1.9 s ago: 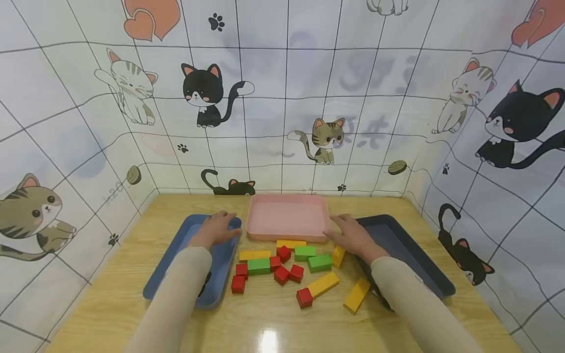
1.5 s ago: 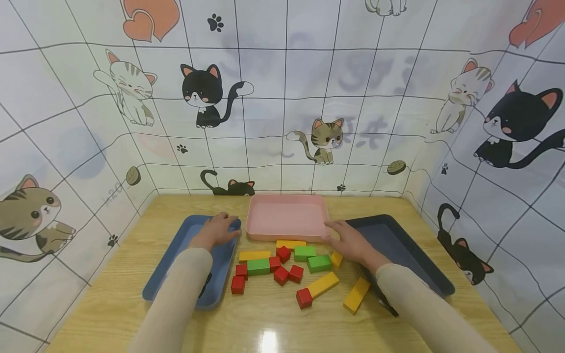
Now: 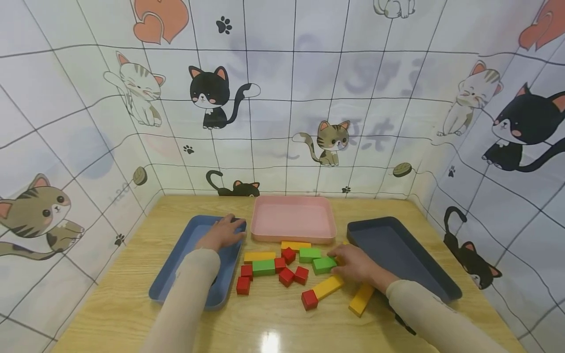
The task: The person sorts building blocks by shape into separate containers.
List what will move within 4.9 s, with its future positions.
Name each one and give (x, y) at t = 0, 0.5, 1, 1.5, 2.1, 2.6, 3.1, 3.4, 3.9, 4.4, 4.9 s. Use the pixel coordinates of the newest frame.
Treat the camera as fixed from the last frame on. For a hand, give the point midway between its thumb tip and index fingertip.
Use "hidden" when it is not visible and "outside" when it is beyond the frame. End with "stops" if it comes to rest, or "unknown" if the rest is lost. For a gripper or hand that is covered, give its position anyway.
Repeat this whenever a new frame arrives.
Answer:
green rectangular block: (324, 265) (325, 266) (322, 264) (314, 247) (310, 226) (299, 219) (288, 220) (282, 220) (274, 229) stops
right hand: (333, 263) (333, 264) (330, 262) (322, 247) (317, 229) (306, 222) (294, 220) (289, 221) (288, 219) (295, 217) (305, 220)

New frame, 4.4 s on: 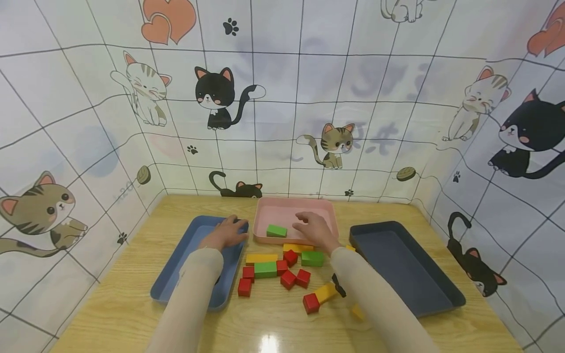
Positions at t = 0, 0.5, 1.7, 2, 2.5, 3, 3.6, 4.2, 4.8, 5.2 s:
green rectangular block: (312, 258) (312, 258) (312, 258) (312, 258) (312, 258) (312, 259) (310, 260) (310, 257) (309, 246) (307, 238)
right hand: (297, 220) (308, 222) (322, 250) (321, 254) (319, 258) (320, 259) (319, 258) (318, 256) (317, 247) (316, 239)

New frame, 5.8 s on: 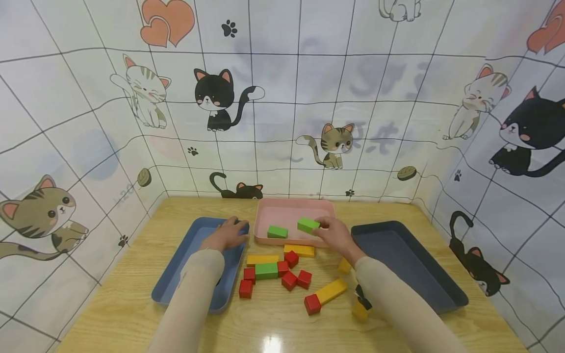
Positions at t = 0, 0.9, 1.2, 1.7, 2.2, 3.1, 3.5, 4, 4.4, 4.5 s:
green rectangular block: (308, 227) (303, 223) (298, 232) stops
right hand: (316, 228) (311, 224) (308, 226) (309, 224) (307, 224) (292, 240) (281, 253) (273, 266) stops

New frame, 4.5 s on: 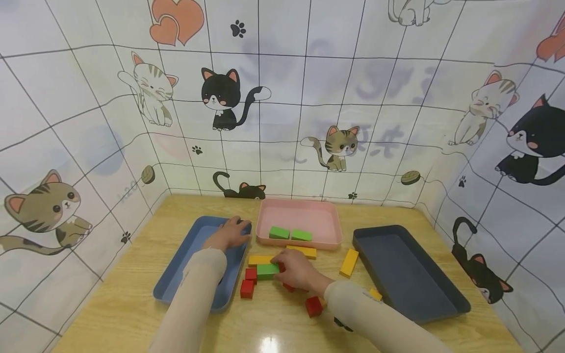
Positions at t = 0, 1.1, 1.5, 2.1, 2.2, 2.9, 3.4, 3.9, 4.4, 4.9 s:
green rectangular block: (268, 272) (273, 249) (288, 230) (314, 216) (315, 215) (315, 223) stops
right hand: (275, 271) (280, 249) (295, 232) (320, 219) (319, 218) (331, 209) (328, 216) (307, 226) (285, 246) (275, 256)

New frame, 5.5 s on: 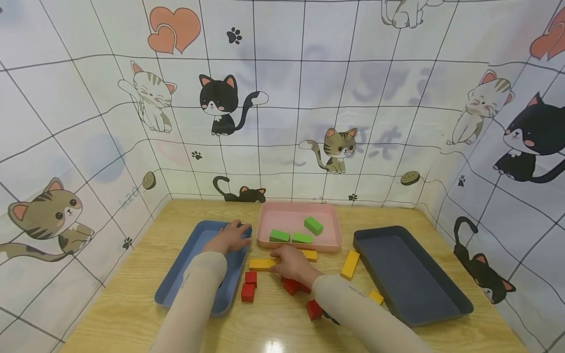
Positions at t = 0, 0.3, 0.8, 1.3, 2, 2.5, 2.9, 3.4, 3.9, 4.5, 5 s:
long yellow block: (264, 264) (264, 264) (263, 265) (270, 256) (297, 248) (325, 239) (356, 235) (380, 236) (376, 241) (372, 250) (372, 250)
right hand: (273, 264) (273, 266) (273, 264) (278, 258) (305, 250) (331, 244) (364, 239) (390, 241) (386, 244) (384, 243) (371, 244)

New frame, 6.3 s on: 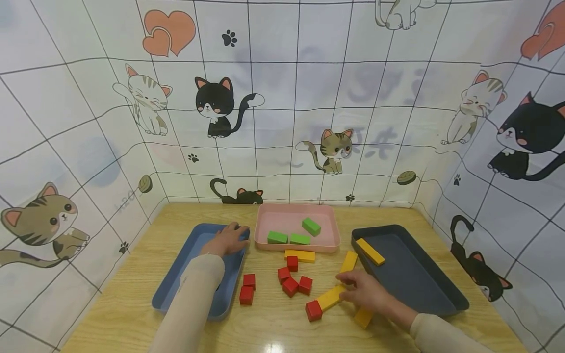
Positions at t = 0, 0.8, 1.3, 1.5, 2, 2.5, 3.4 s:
long yellow block: (332, 297) (332, 299) (333, 299) (332, 299) (331, 292) (335, 278) (390, 244)
right hand: (341, 287) (340, 295) (343, 298) (343, 299) (342, 292) (345, 278) (400, 250)

